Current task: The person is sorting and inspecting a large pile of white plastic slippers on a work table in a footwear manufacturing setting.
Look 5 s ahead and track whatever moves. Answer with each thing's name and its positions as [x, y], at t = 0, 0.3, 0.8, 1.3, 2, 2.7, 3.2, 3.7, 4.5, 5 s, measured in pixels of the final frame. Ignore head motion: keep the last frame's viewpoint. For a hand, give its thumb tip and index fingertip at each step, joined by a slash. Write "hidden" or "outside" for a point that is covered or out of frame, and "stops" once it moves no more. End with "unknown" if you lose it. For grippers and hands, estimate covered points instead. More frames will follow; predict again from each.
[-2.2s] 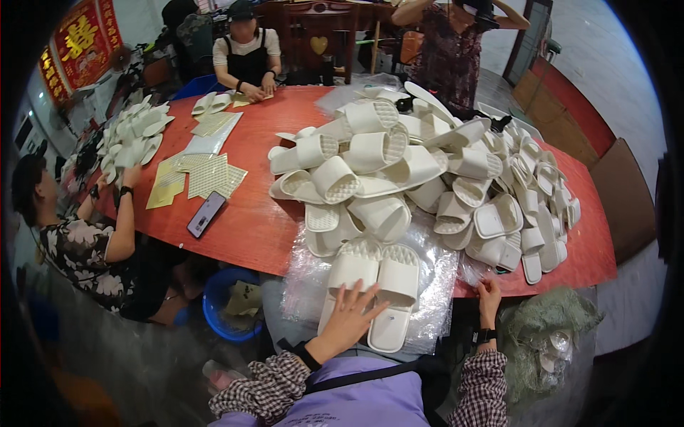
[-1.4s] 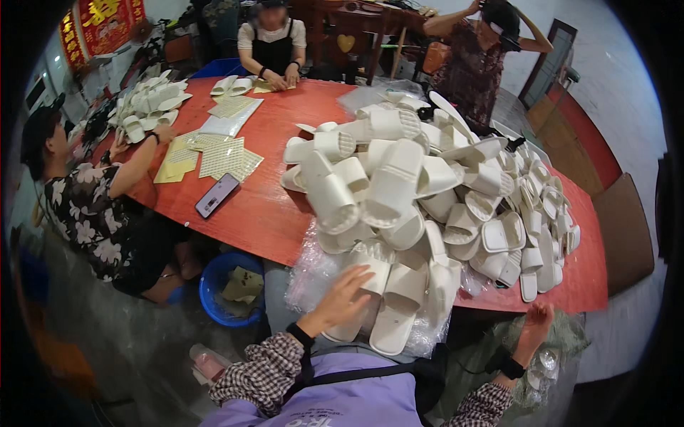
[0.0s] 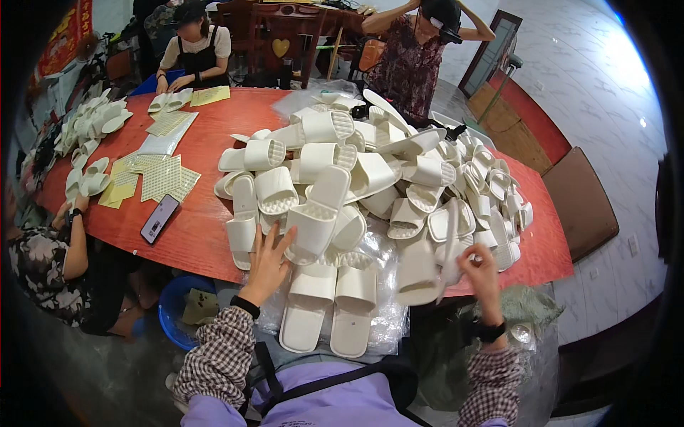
white slipper: [318, 216] [317, 192] [319, 182] [303, 210] [301, 193] [271, 222] [276, 210] [282, 215] [276, 227] [276, 227]
linked white slippers: [430, 263] [492, 191] [476, 214] [482, 223] hidden hidden hidden hidden hidden hidden
linked white slippers: hidden hidden hidden [381, 227] [375, 249] [392, 264] [438, 252] [509, 156] [460, 194] [460, 194]
left hand: [284, 262]/[295, 230] [286, 236]/[288, 201] [289, 232]/[278, 196] [301, 259]/[287, 224] [281, 233]/[277, 212] [271, 268]/[255, 238] [278, 260]/[258, 235] [274, 269]/[265, 245] [310, 298]/[313, 270] [332, 328]/[339, 301]
right hand: [458, 259]/[464, 259] [516, 177]/[519, 180] [463, 216]/[466, 201] [473, 266]/[477, 253] [397, 264]/[391, 230] [421, 271]/[432, 265] [455, 269]/[453, 258] [517, 163]/[523, 159] [365, 306]/[365, 274] [397, 330]/[381, 323]

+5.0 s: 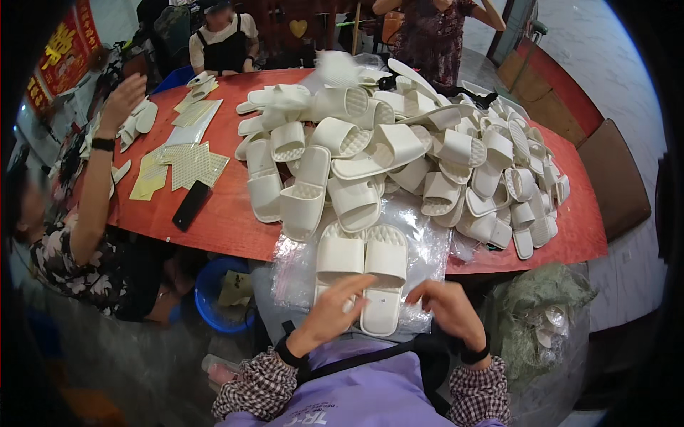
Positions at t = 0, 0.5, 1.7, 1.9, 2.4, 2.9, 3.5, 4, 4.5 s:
linked white slippers: hidden hidden hidden hidden hidden hidden [423, 154] [413, 185] [412, 176]
thin plastic tag fastener: [398, 303] [373, 314] [321, 339] hidden hidden hidden hidden hidden hidden
left hand: [364, 304]/[371, 277] [360, 320]/[363, 315] [325, 367]/[325, 361] [322, 365]/[322, 360] [323, 359]/[322, 354] [326, 343]/[325, 339] [336, 311]/[332, 309] [344, 297]/[339, 296] [347, 295]/[343, 294]
right hand: [430, 307]/[413, 300] [479, 305]/[467, 311] [366, 302]/[359, 293] [360, 304]/[358, 298] [386, 290]/[377, 286] [384, 292]/[378, 292] [378, 299]/[379, 283] [424, 235]/[430, 218] [412, 217]/[421, 182]

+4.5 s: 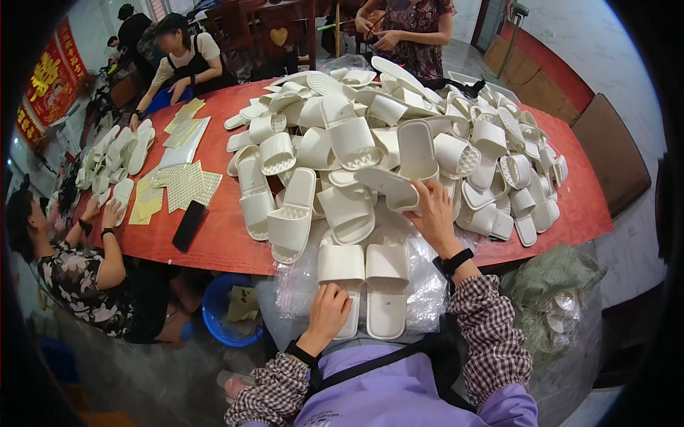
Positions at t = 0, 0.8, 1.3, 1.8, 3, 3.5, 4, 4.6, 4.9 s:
linked white slippers: [404, 175] [440, 118] [427, 127] [427, 100] [405, 194] [412, 178] [487, 118] [492, 161] [489, 174]
right hand: [409, 216]/[414, 180] [444, 112]/[468, 102] [433, 133]/[450, 106] [422, 107]/[448, 98] [409, 245]/[406, 234] [404, 219]/[396, 181] [484, 138]/[484, 101] [488, 143]/[497, 117] [492, 157]/[495, 142]

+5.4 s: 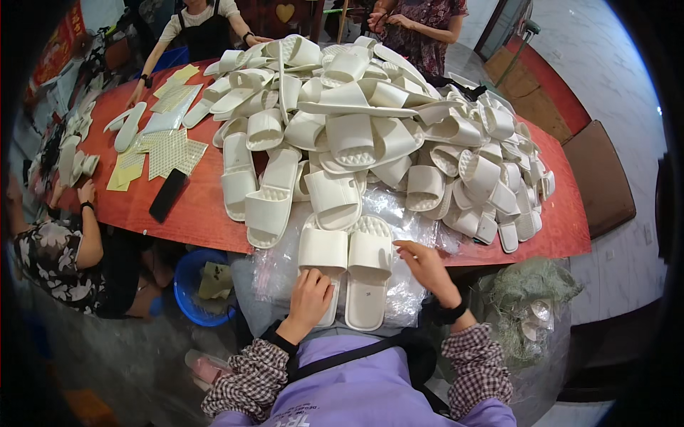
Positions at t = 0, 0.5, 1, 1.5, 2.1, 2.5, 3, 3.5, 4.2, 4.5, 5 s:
thin plastic tag fastener: hidden hidden [349, 223] [355, 223] [364, 222] [325, 222] [349, 219] [350, 227] [355, 220] [353, 221] [352, 229]
left hand: [332, 287]/[328, 286] [331, 291]/[328, 285] [333, 293]/[329, 272] [335, 293]/[330, 272] [344, 283]/[331, 273] [344, 282]/[337, 270] [340, 289]/[337, 268] [333, 244]/[340, 230] [344, 224]/[349, 216] [343, 224]/[347, 219] [346, 231]/[347, 227]
right hand: [403, 254]/[397, 241] [396, 230]/[394, 222] [351, 222]/[359, 227] [372, 198]/[377, 204] [373, 220]/[367, 217] [330, 225]/[328, 227] [359, 217]/[353, 216] [364, 227]/[357, 225] [365, 222]/[363, 217] [361, 225]/[359, 220] [358, 229]/[358, 226]

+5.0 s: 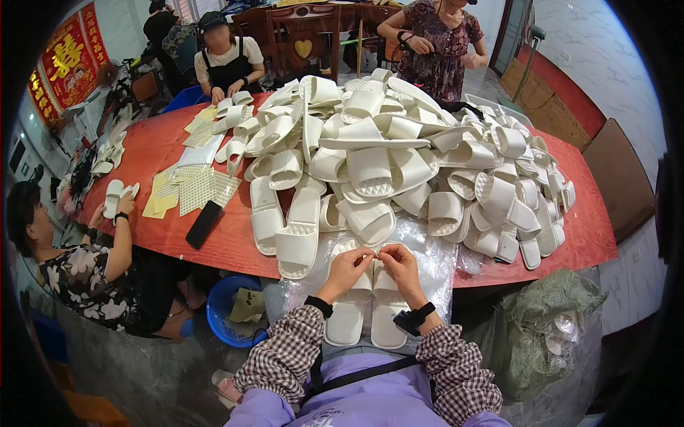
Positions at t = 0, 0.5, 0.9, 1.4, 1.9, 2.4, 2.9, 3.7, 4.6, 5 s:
pair of white slippers: [369, 296] [369, 296] [369, 296] [369, 296] [369, 296] [369, 296] [369, 296] [367, 292] [395, 284] [283, 245]
thin plastic tag fastener: [376, 255] [376, 255] [376, 254] [375, 256] [375, 256] [374, 257] [373, 258] [388, 254] [429, 291] hidden
left hand: [370, 257]/[372, 253] [370, 258]/[373, 254] [370, 259]/[372, 254] [370, 259]/[372, 255] [369, 260]/[371, 255] [369, 260]/[371, 256] [369, 261]/[369, 258] [355, 305]/[359, 288] [392, 340]/[399, 309] [285, 292]/[279, 270]
right hand: [382, 255]/[381, 252] [381, 255]/[381, 253] [382, 255]/[381, 252] [380, 257]/[381, 254] [379, 257]/[380, 254] [378, 259]/[379, 256] [376, 260]/[379, 260] [396, 251]/[399, 250] [448, 299]/[460, 291] [393, 254]/[388, 241]

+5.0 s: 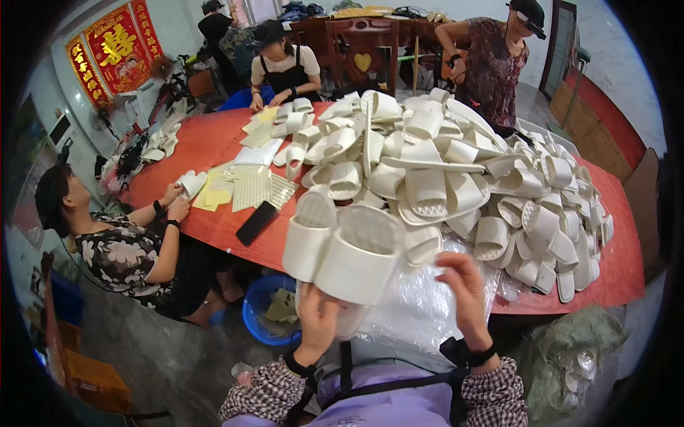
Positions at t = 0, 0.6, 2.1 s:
pair of white slippers: [342, 254] [295, 265] [308, 237]
white slipper: [352, 250] [350, 258] [431, 289]
white slipper: [325, 222] [325, 222] [387, 293]
left hand: [335, 298]/[333, 277] [291, 280]/[289, 266] [371, 306]/[354, 277]
right hand: [444, 274]/[441, 261] [349, 270]/[361, 257] [427, 310]/[424, 291]

